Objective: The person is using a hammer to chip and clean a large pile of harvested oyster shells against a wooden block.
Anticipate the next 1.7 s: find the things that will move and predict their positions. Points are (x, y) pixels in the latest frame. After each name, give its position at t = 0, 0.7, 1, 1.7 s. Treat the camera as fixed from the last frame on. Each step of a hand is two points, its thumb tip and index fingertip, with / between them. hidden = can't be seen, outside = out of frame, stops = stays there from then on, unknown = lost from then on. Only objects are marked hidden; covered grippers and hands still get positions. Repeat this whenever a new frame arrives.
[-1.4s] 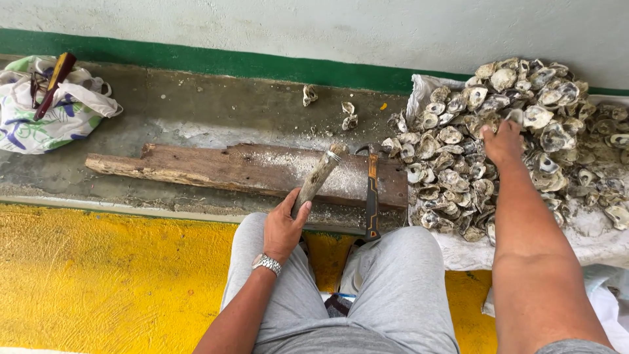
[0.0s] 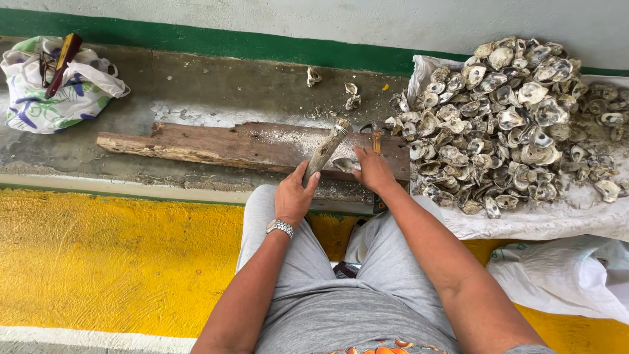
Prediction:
white oyster shell: (345, 164) (350, 153) stops
right hand: (355, 173)/(356, 147) (357, 151)/(356, 145) (357, 149)/(356, 145) (371, 164)/(393, 154)

